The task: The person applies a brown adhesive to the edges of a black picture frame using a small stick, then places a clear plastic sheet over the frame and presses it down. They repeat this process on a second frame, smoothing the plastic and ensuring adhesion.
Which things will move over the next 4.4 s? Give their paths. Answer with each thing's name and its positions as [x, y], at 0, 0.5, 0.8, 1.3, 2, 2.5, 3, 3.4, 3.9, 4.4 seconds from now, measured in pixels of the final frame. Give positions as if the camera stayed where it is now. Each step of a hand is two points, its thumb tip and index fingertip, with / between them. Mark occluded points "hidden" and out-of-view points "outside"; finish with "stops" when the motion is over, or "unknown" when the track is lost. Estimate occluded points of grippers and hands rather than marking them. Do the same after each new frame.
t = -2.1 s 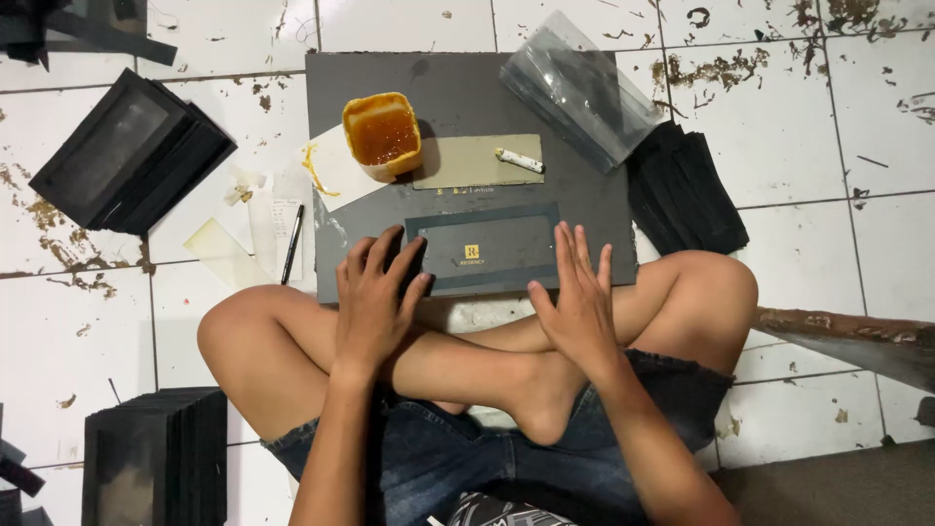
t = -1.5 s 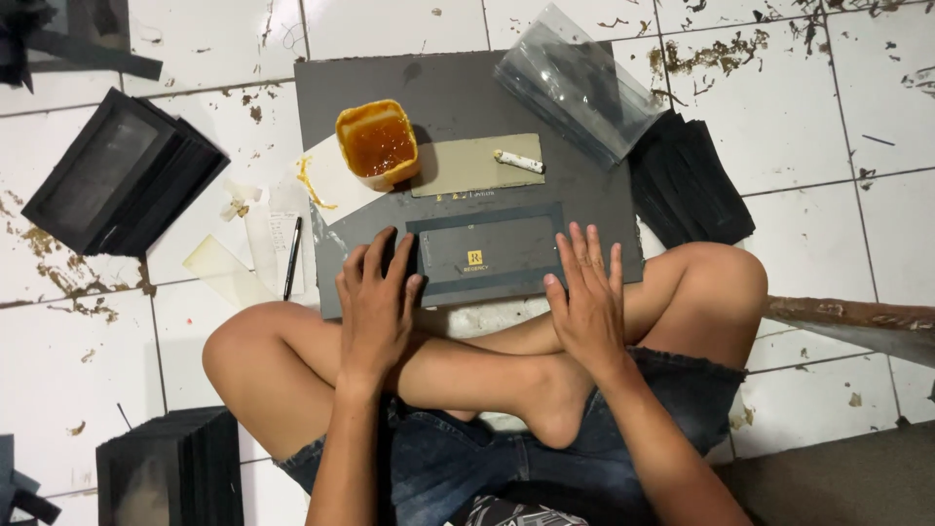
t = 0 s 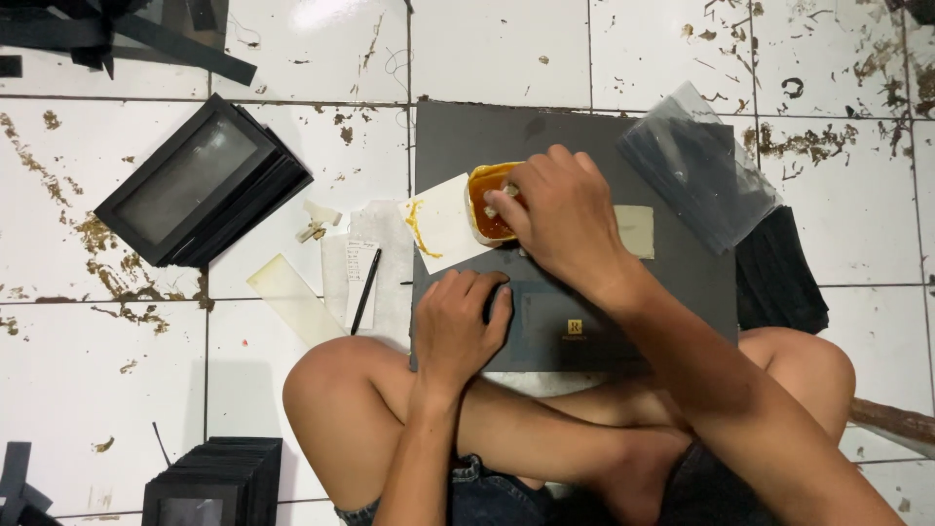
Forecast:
small white glue stick: [505, 197] [563, 217] [576, 247] [788, 298] [731, 298] [685, 286] [641, 282] [604, 281] [558, 280] [531, 282]
left hand: [508, 288]/[506, 281] [509, 293]/[510, 285] [510, 292]/[511, 284] [509, 293]/[512, 287] [516, 300]/[520, 285] [523, 324]/[523, 289] [520, 324]/[519, 286] [517, 325]/[514, 287] [514, 325]/[506, 281] [513, 323]/[502, 279]
right hand: [489, 194]/[513, 186] [587, 196]/[588, 200] [600, 224]/[592, 244] [815, 296]/[801, 288] [743, 297]/[743, 286] [687, 285]/[684, 280] [645, 280]/[639, 275] [608, 278]/[603, 275] [561, 278]/[557, 274] [529, 282]/[529, 275]

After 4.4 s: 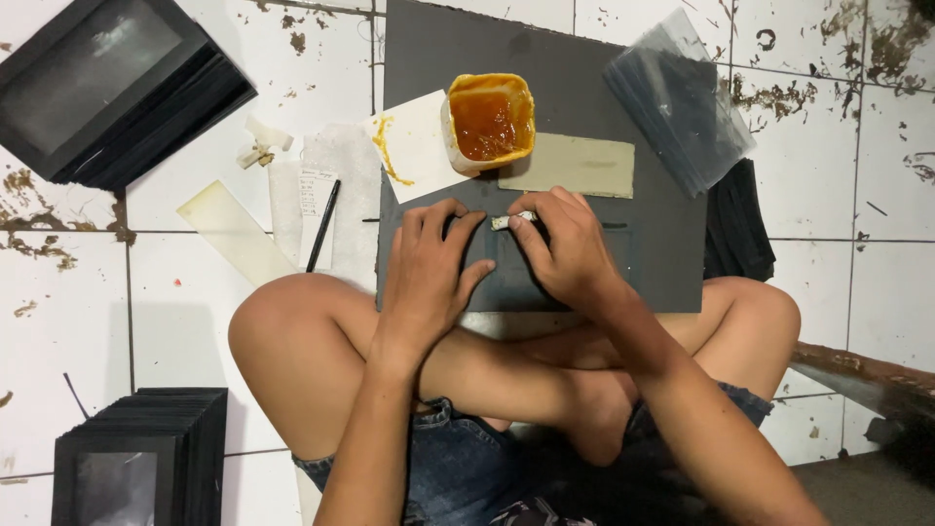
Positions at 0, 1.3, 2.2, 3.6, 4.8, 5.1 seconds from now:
small white glue stick: [516, 219] [578, 261] [561, 131] [642, 282] [535, 278] [533, 280]
left hand: [491, 265]/[482, 216] [479, 215]/[483, 209] [484, 237]/[493, 222] [490, 287]/[494, 224] [475, 283]/[485, 226] [468, 280]/[485, 223]
right hand: [513, 220]/[512, 213] [587, 265]/[579, 247] [551, 122]/[556, 123] [648, 283]/[643, 278] [532, 276]/[531, 271] [529, 278]/[529, 274]

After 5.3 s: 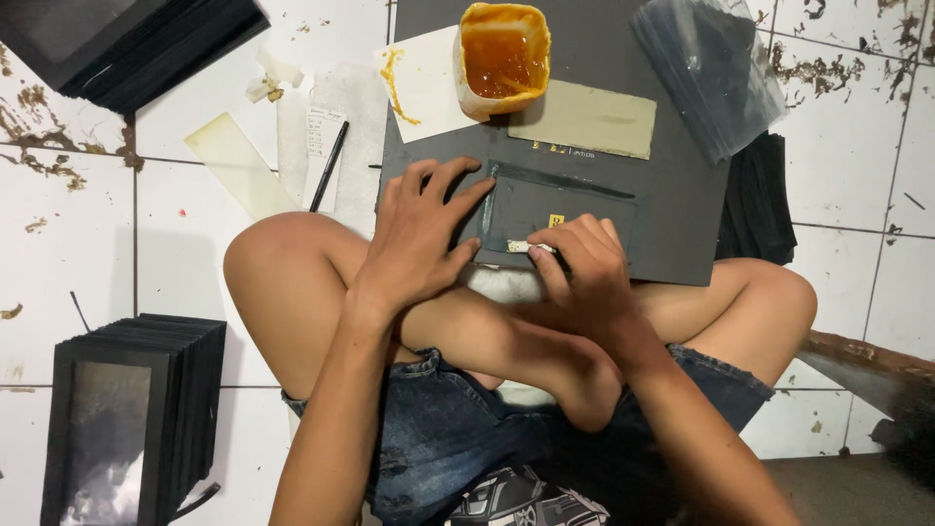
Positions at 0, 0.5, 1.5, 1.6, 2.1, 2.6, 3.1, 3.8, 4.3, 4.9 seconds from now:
small white glue stick: [533, 247] [518, 244] [494, 243] [494, 246] [499, 247] [659, 267] [701, 230] [658, 179] [621, 136] [693, 214]
left hand: [472, 243]/[492, 187] [471, 244]/[489, 183] [465, 246]/[479, 172] [464, 246]/[478, 172] [466, 245]/[480, 173] [472, 253]/[495, 181] [492, 262]/[505, 191] [487, 262]/[499, 192] [491, 249]/[499, 225] [649, 176]/[641, 171]
right hand: [528, 246]/[527, 241] [509, 240]/[508, 236] [492, 249]/[489, 245] [488, 253]/[491, 253] [500, 250]/[494, 249] [661, 264]/[659, 264] [706, 241]/[707, 230] [517, 56]/[528, 48] [628, 133]/[624, 127] [691, 218]/[693, 209]

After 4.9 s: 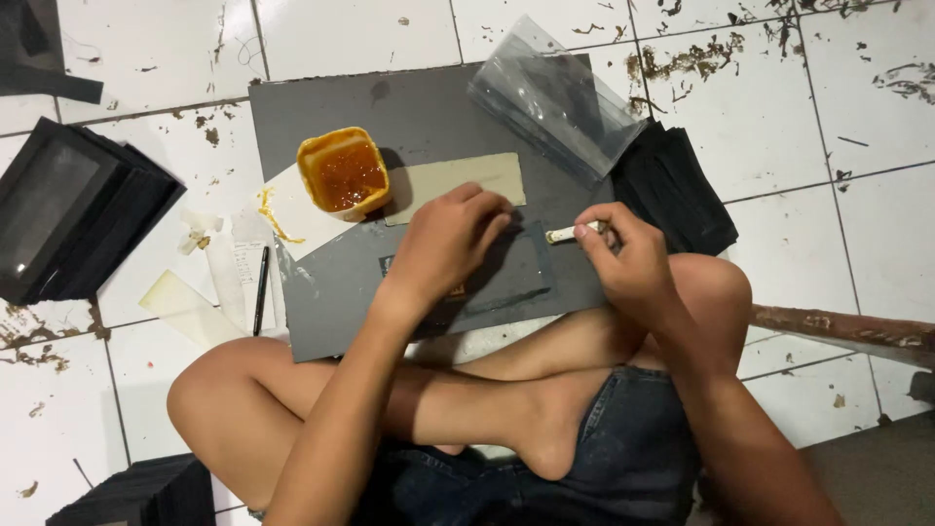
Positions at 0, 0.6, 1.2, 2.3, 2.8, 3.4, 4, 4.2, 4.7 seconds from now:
small white glue stick: [576, 232] [554, 238] [580, 288] [556, 229] [577, 225] [432, 187] stops
left hand: [503, 219]/[501, 215] [523, 223]/[515, 211] [519, 202]/[513, 204] [492, 224]/[491, 210] [379, 263]/[396, 254] [354, 298]/[355, 283] [620, 168]/[616, 134] [619, 166]/[602, 131] [618, 162]/[618, 106]
right hand: [579, 234]/[578, 226] [546, 234]/[546, 232] [578, 282]/[576, 280] [564, 222]/[567, 221] [582, 246]/[590, 222] [504, 189]/[505, 175] [620, 151]/[619, 132] [627, 151]/[623, 133] [624, 154]/[618, 139]

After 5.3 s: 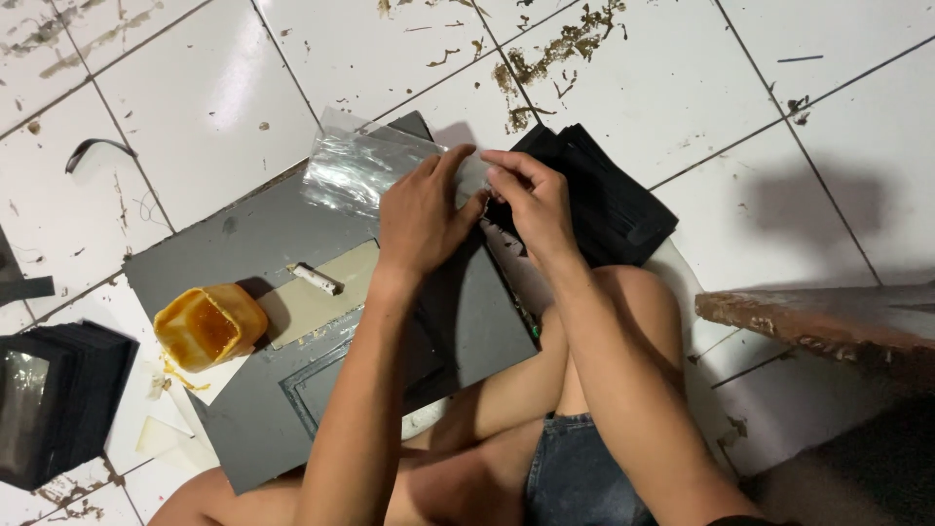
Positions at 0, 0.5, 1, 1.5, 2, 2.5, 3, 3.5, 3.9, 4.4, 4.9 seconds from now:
clear plastic sheet: [392, 172] [390, 178] [390, 179] [315, 394] outside outside outside [534, 460] [478, 446] [380, 469] [346, 393]
clear plastic sheet: hidden hidden hidden [317, 391] outside outside outside [257, 307] [348, 212] hidden hidden
left hand: [481, 198]/[471, 150] [475, 198]/[464, 153] [451, 200]/[451, 136] [197, 488]/[104, 486] outside outside outside [178, 312]/[182, 317] [390, 286]/[397, 271] [341, 479]/[346, 472] [275, 414]/[278, 397]
right hand: [491, 175]/[484, 156] [495, 168]/[481, 157] [470, 170]/[472, 152] [435, 280]/[430, 256] outside outside [503, 454]/[485, 474] [602, 411]/[588, 421] [576, 403]/[554, 405] [482, 391]/[477, 399] [443, 317]/[435, 317]

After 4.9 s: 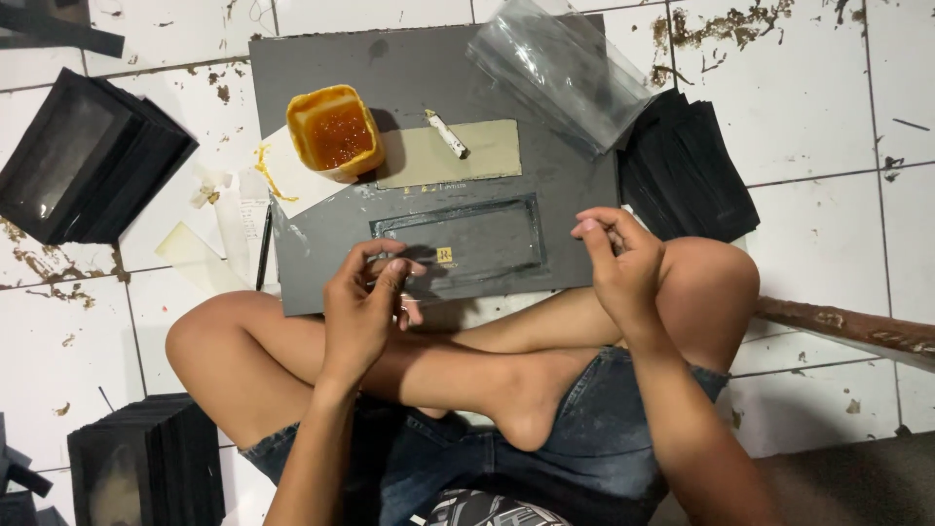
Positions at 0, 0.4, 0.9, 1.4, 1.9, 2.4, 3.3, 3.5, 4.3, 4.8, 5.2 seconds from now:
clear plastic sheet: [489, 257] [480, 250] [469, 251] [458, 249] [455, 249] [453, 249] [481, 253] [499, 251] [576, 247] [494, 247] [462, 248]
left hand: [394, 262]/[398, 248] [395, 260]/[400, 246] [398, 260]/[402, 245] [379, 262]/[376, 240] [376, 270]/[365, 239] [377, 266]/[369, 243] [435, 257]/[437, 235] [478, 249]/[486, 225] [600, 233]/[627, 205] [444, 229]/[458, 199] [385, 254]/[397, 236]
right hand: [588, 222]/[579, 220] [555, 229]/[552, 218] [538, 238]/[533, 214] [535, 242]/[528, 222] [532, 242]/[523, 220] [530, 241]/[524, 220] [534, 241]/[529, 220] [533, 243]/[530, 220] [539, 237]/[555, 231] [533, 243]/[532, 223] [532, 242]/[530, 221]

